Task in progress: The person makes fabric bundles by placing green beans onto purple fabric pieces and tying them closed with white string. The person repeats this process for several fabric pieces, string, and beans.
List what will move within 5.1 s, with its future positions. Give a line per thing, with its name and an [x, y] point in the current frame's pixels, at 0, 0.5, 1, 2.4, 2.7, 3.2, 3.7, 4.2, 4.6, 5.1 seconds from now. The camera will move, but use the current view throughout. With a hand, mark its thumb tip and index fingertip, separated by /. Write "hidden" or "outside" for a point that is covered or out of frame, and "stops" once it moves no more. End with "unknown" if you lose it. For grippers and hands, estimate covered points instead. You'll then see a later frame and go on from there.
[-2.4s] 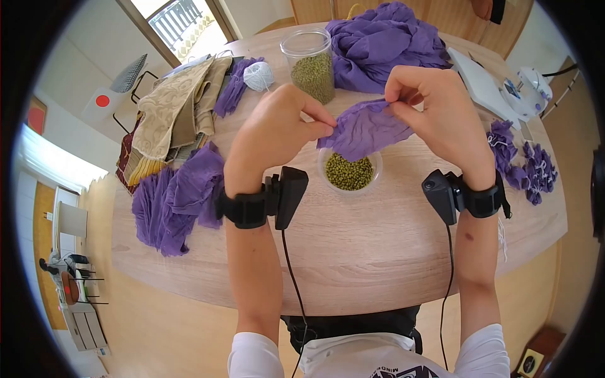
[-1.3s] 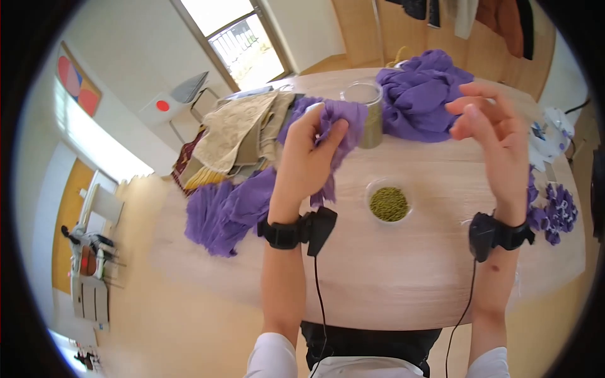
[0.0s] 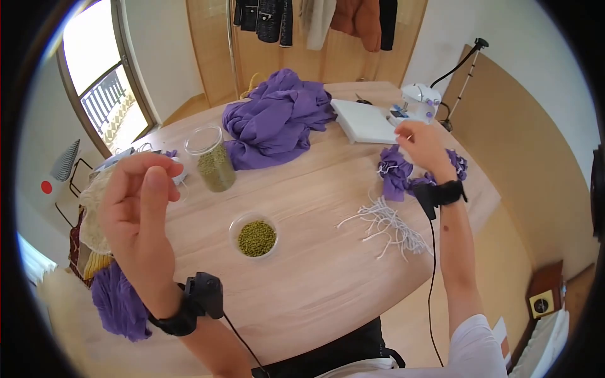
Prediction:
purple fabric bean wrapper: [391, 158] [391, 158] [300, 142] [277, 149] [276, 158] [270, 170] [267, 177] [265, 176] [263, 175] [265, 170]
short white string: hidden hidden [291, 169] [256, 174] [272, 188] [270, 197] [266, 206] [263, 203] [260, 202] [260, 197]
left hand: [157, 169]/[165, 163] [161, 173]/[167, 173] [259, 175]/[242, 149] [253, 182]/[245, 165] [245, 187]/[244, 175] [248, 198]/[246, 189] [237, 201]/[240, 195] [236, 198]/[239, 191] [235, 195]/[234, 192] [236, 192]/[238, 184]
right hand: [399, 139]/[399, 131] [393, 149]/[391, 147] [309, 140]/[308, 130] [264, 164]/[278, 161] [265, 168]/[279, 172] [256, 180]/[267, 184] [246, 179]/[254, 194] [241, 178]/[252, 190] [240, 176]/[251, 189] [243, 170]/[254, 180]

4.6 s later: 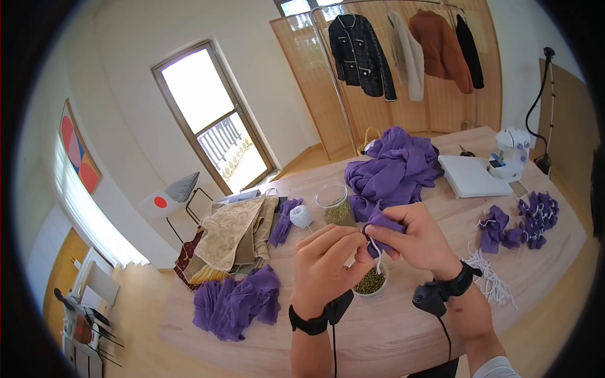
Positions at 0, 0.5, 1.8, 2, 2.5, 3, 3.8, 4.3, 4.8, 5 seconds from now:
purple fabric bean wrapper: [381, 232] [383, 228] [391, 222] [392, 222] [410, 210] [517, 180] [388, 219] [369, 244] [364, 254] [357, 251]
short white string: [377, 249] [378, 246] [385, 236] [386, 235] [353, 219] [441, 238] hidden hidden hidden hidden
left hand: [361, 243]/[361, 241] [361, 242]/[364, 236] [364, 235]/[364, 225] [364, 237]/[369, 227] [331, 221]/[336, 222] [437, 235]/[436, 242] [378, 239]/[375, 213] [356, 252]/[363, 245] [347, 256]/[359, 245] [345, 256]/[357, 244]
right hand: [366, 231]/[372, 240] [368, 227]/[374, 234] [379, 224]/[381, 228] [379, 223]/[380, 226] [403, 209]/[402, 209] [514, 174]/[513, 171] [383, 220]/[393, 218] [363, 233]/[370, 235] [368, 244]/[371, 243] [367, 242]/[370, 241]

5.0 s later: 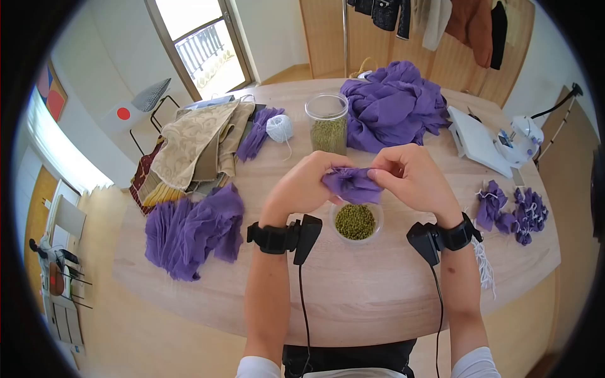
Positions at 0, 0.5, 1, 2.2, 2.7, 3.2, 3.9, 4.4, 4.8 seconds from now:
purple fabric bean wrapper: [354, 184] [350, 205] [355, 207] [381, 191] [235, 175] [213, 231] hidden hidden hidden
short white string: hidden hidden hidden hidden hidden hidden [490, 195] [487, 181] [484, 167]
left hand: [338, 187]/[357, 175] [339, 192]/[349, 186] [341, 189]/[343, 179] [368, 190]/[377, 162] [232, 160]/[234, 149] [201, 190]/[192, 168] [347, 121]/[350, 115] [352, 126]/[348, 123] [359, 133]/[361, 127]
right hand: [373, 176]/[375, 175] [373, 181]/[375, 180] [384, 187]/[380, 182] [395, 176]/[389, 161] [446, 143]/[445, 115] [465, 135]/[462, 111] [498, 187]/[500, 179] [486, 195]/[485, 195] [485, 197]/[484, 196]

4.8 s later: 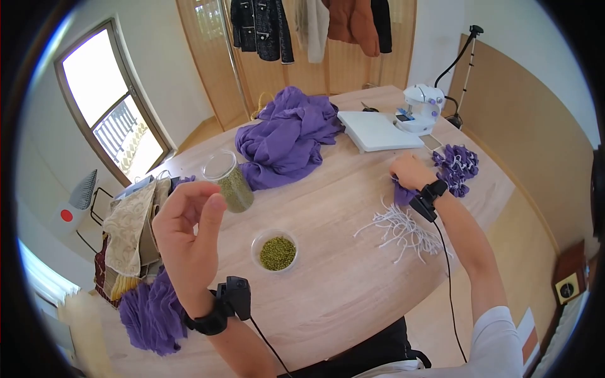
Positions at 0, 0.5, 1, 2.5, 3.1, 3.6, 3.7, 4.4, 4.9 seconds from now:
purple fabric bean wrapper: [402, 189] [354, 163] [268, 201] [274, 219] [286, 226] [278, 229] [279, 228] [277, 229] [250, 195]
short white string: [375, 156] [361, 144] [281, 176] [275, 206] [283, 218] [266, 196] [268, 196] [263, 198] [220, 198]
left hand: [213, 195]/[216, 188] [240, 197]/[239, 189] [271, 197]/[264, 170] [261, 205]/[261, 195] [261, 211]/[262, 202] [259, 206]/[256, 193] [257, 206]/[256, 193] [250, 204]/[247, 195] [201, 192]/[198, 189]
right hand: [399, 177]/[397, 176] [367, 155]/[372, 148] [289, 195]/[301, 182] [282, 196]/[270, 185] [279, 201]/[267, 189] [281, 196]/[269, 184] [281, 196]/[270, 183] [275, 200]/[267, 188] [284, 169]/[279, 163]

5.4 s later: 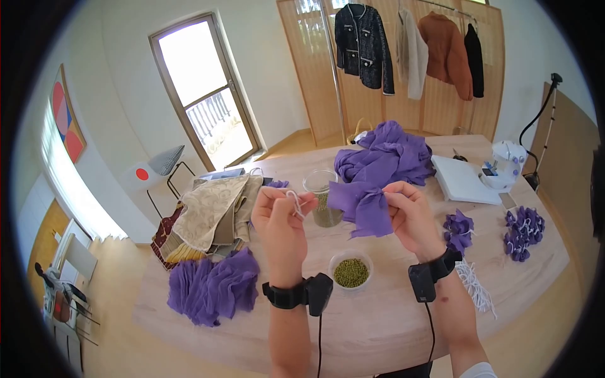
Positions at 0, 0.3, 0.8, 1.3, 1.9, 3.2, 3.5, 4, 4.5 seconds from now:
purple fabric bean wrapper: [363, 206] [354, 238] [344, 262] [337, 263] [338, 268] [345, 254] [347, 251] [335, 246] [334, 248]
short white string: [296, 203] hidden hidden hidden hidden hidden [325, 237] hidden hidden
left hand: [288, 195]/[284, 196] [288, 199]/[287, 196] [305, 204]/[306, 200] [311, 208]/[312, 205] [344, 263]/[332, 252] [347, 262]/[332, 248] [339, 242]/[331, 239] [336, 228]/[326, 232] [331, 222]/[317, 233]
right hand: [387, 195]/[385, 191] [378, 217]/[377, 215] [358, 251]/[358, 244] [353, 250]/[351, 246] [349, 247]/[354, 243] [352, 233]/[360, 237] [352, 230]/[361, 229] [351, 229]/[361, 232] [348, 233]/[355, 241]

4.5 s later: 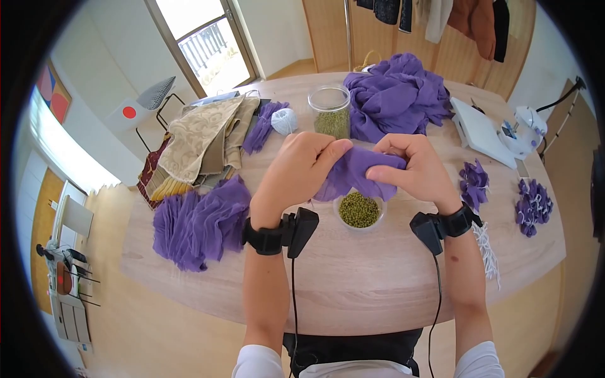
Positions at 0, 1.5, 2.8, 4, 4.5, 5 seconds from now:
purple fabric bean wrapper: [359, 173] [361, 162] [191, 229] hidden hidden hidden
short white string: hidden [330, 154] [290, 183] [502, 205] [484, 235] hidden
left hand: [348, 141]/[326, 155] [359, 154]/[346, 147] [232, 119]/[309, 131] [462, 224]/[458, 218] [401, 170]/[402, 166] [382, 161]/[377, 153]
right hand: [370, 159]/[376, 170] [379, 157]/[369, 133] [358, 183]/[356, 155] [517, 197]/[514, 196] [507, 239]/[505, 226] [468, 183]/[468, 178]

